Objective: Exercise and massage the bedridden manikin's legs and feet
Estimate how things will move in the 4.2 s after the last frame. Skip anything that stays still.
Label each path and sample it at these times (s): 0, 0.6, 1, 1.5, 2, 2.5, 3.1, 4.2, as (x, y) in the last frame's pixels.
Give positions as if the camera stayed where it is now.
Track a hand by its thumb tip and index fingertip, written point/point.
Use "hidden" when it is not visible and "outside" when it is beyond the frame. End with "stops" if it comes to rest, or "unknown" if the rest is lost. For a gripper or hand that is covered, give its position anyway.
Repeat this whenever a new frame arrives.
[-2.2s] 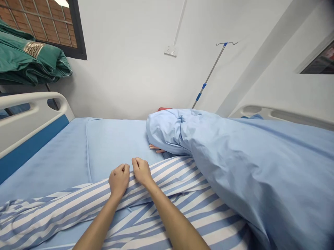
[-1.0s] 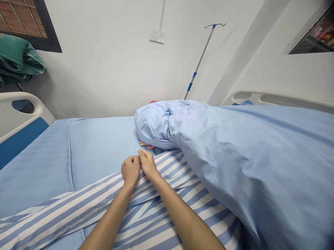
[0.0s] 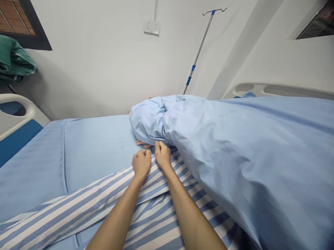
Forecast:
left hand: (147, 152)/(148, 160) (153, 150)/(157, 156) (97, 170)/(97, 183) outside outside/(9, 225) outside (2, 216)/(11, 226) (19, 207)/(25, 220)
right hand: (156, 142)/(154, 150) (160, 141)/(158, 147) (158, 143)/(156, 148) (155, 145)/(156, 150) outside outside outside (21, 202)/(26, 216)

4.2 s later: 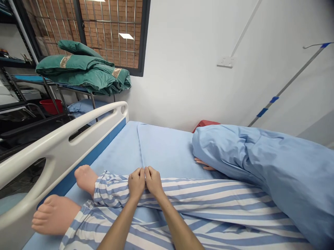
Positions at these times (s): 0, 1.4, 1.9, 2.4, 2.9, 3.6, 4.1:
left hand: (143, 168)/(143, 178) (159, 165)/(160, 174) (161, 169)/(160, 179) (170, 166)/(171, 175) (171, 169)/(171, 178) (182, 168)/(184, 177) (184, 167)/(184, 175)
right hand: (147, 166)/(148, 176) (162, 164)/(163, 173) (168, 166)/(170, 175) (173, 165)/(173, 173) (180, 165)/(182, 174) (185, 164)/(187, 173) (196, 167)/(197, 177)

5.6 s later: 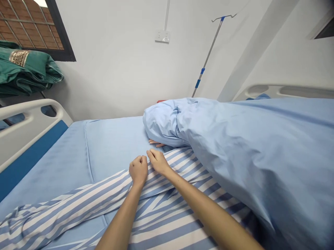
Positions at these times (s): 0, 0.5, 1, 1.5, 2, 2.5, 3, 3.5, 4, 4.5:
left hand: (143, 157)/(144, 165) (154, 150)/(154, 158) (162, 143)/(164, 150) (166, 147)/(166, 154) (59, 203)/(50, 227) outside (24, 244)/outside outside outside outside
right hand: (147, 151)/(152, 159) (158, 146)/(160, 154) (168, 140)/(168, 147) (174, 139)/(173, 146) (171, 141)/(173, 148) (161, 147)/(163, 151) outside outside outside outside

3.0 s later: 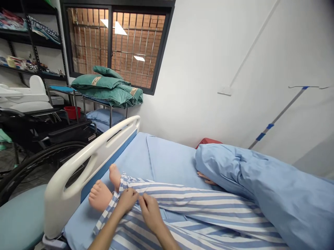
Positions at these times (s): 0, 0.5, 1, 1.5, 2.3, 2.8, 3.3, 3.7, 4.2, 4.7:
left hand: (136, 192)/(135, 198) (132, 186)/(131, 197) (134, 197)/(136, 198) (135, 198)/(135, 203) (139, 200)/(141, 200) (140, 203)/(140, 208) (151, 198)/(148, 208) (153, 203)/(151, 214) (161, 201)/(159, 212) (163, 209)/(163, 218)
right hand: (139, 196)/(138, 206) (134, 195)/(131, 205) (137, 194)/(132, 203) (137, 198)/(134, 208) (142, 198)/(138, 208) (147, 198)/(143, 209) (155, 198)/(149, 208) (161, 200)/(156, 210) (165, 203)/(157, 210) (172, 204)/(170, 217)

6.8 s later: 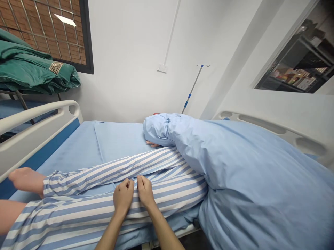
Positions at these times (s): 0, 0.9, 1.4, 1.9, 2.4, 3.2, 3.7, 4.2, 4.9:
left hand: (132, 180)/(130, 190) (146, 179)/(145, 189) (152, 179)/(153, 189) (161, 173)/(160, 183) (165, 176)/(165, 185) (178, 171)/(179, 180) (184, 175)/(186, 183) (124, 175)/(122, 186) (70, 194)/(68, 203)
right hand: (139, 176)/(139, 187) (152, 176)/(151, 186) (156, 173)/(156, 182) (164, 172)/(163, 182) (172, 170)/(174, 179) (184, 171)/(184, 179) (191, 168)/(191, 176) unknown

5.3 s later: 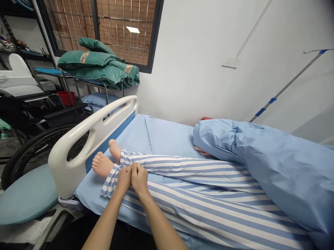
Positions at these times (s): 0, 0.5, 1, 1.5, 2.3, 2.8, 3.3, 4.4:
left hand: (133, 170)/(135, 172) (136, 159)/(134, 168) (138, 165)/(140, 171) (143, 162)/(143, 171) (150, 166)/(151, 174) (154, 170)/(155, 178) (161, 170)/(160, 179) (170, 172)/(171, 181)
right hand: (135, 164)/(133, 173) (140, 162)/(136, 171) (141, 163)/(138, 171) (147, 164)/(143, 172) (154, 167)/(149, 174) (160, 164)/(158, 174) (164, 170)/(161, 177) (175, 171)/(172, 179)

